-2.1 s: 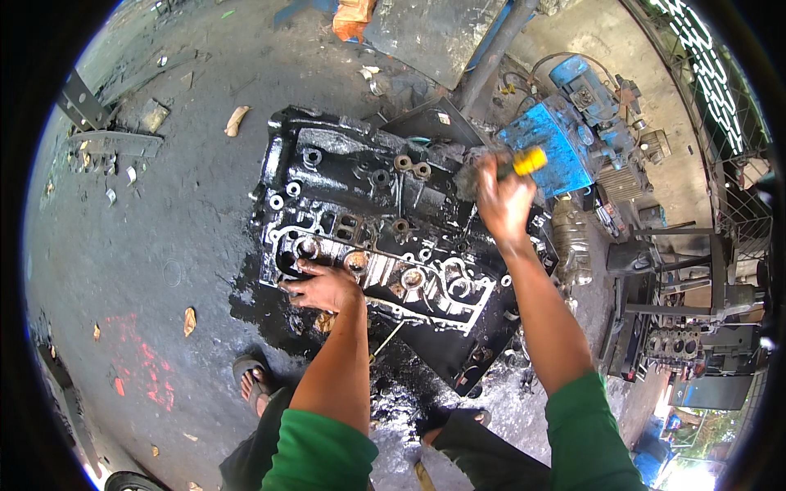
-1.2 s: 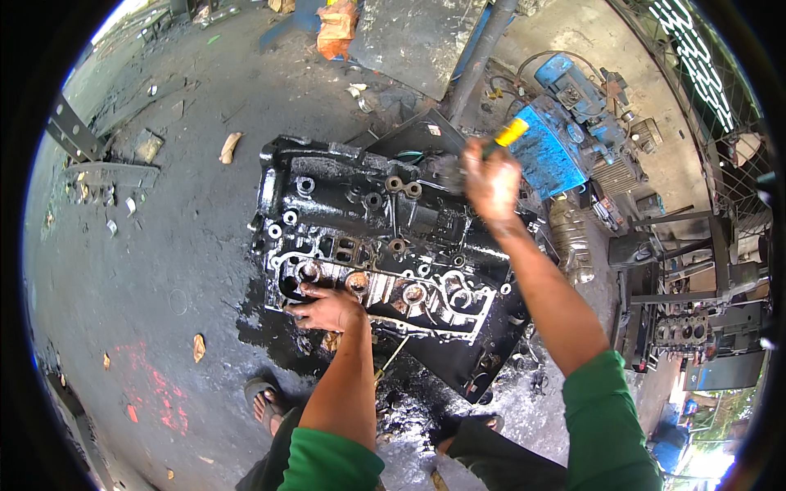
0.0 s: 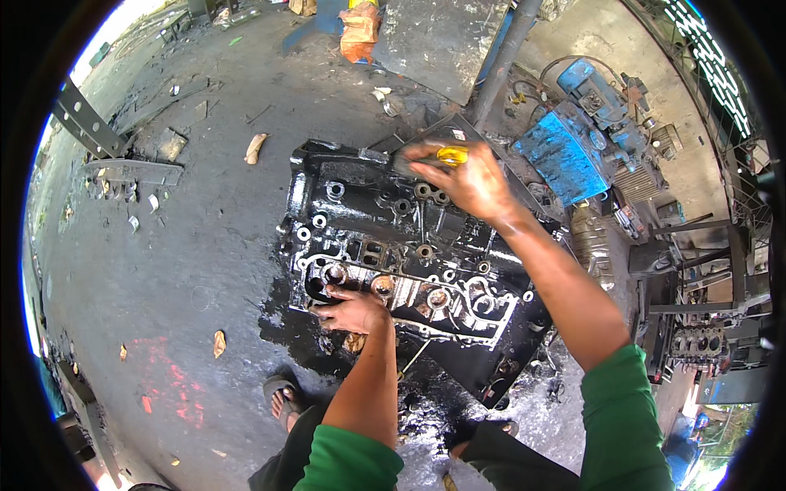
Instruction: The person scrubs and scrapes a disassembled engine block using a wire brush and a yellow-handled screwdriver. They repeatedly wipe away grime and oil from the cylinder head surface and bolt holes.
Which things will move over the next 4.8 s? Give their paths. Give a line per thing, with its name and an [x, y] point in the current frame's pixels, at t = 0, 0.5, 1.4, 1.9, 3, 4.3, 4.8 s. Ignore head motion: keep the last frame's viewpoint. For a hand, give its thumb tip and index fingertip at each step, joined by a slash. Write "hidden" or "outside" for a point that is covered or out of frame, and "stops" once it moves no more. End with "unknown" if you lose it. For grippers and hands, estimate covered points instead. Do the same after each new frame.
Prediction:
yellow-handled brush: [435, 157] [506, 208] [489, 270] [424, 237] [435, 208] [421, 214] [466, 217]
right hand: [417, 173]/[417, 160] [488, 214]/[481, 199] [476, 265]/[460, 247] [433, 241]/[417, 226] [418, 210]/[424, 202] [414, 194]/[412, 189] [440, 204]/[448, 200]

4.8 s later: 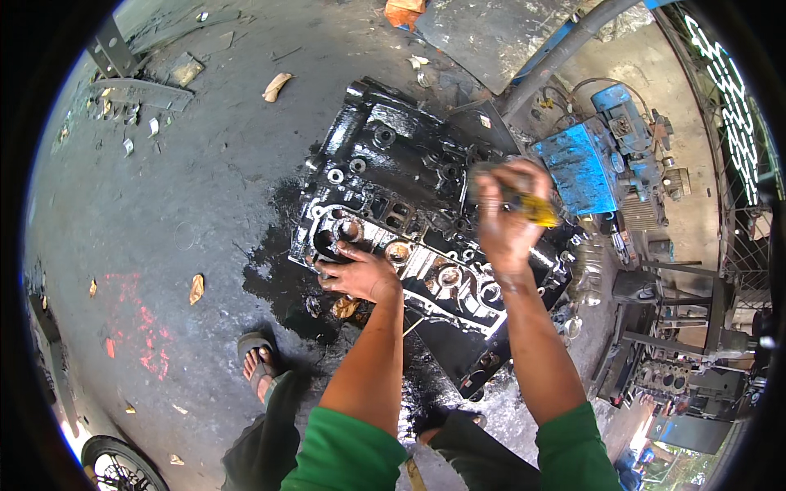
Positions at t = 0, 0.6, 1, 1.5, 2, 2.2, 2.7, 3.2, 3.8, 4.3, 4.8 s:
yellow-handled brush: [512, 199] [505, 279] [495, 285] [510, 257] [540, 290] [490, 297] [449, 279] [437, 272] [445, 272] [466, 272] [459, 279]
right hand: [489, 179]/[498, 178] [481, 271]/[490, 248] [486, 277]/[486, 253] [502, 260]/[504, 242] [520, 286]/[524, 268] [484, 295]/[491, 275] [453, 281]/[442, 261] [439, 274]/[431, 253] [446, 277]/[429, 255] [480, 279]/[470, 269] [472, 289]/[452, 266]

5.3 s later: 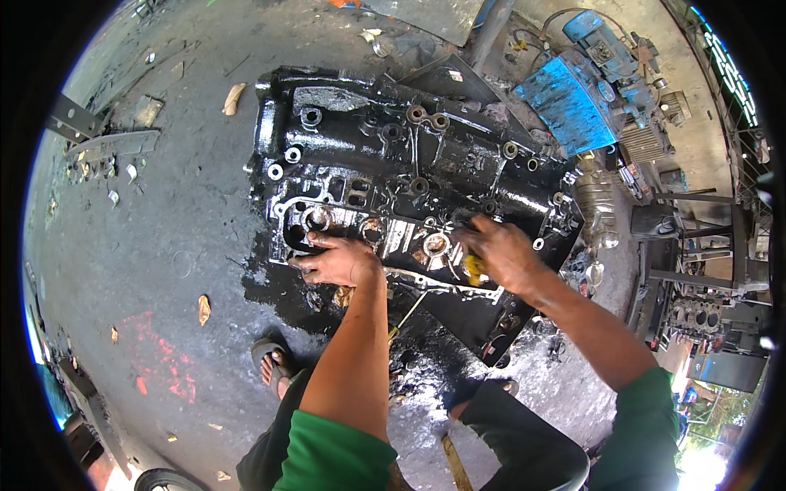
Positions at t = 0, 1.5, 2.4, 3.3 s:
yellow-handled brush: [469, 248] [435, 237] [465, 318] [344, 220]
left hand: [306, 234]/[291, 261] [310, 232]/[291, 263] [303, 230]/[281, 259] [107, 237]/[108, 224]
right hand: [484, 251]/[454, 235] [429, 244]/[411, 218] [456, 304]/[456, 302] [340, 205]/[344, 202]

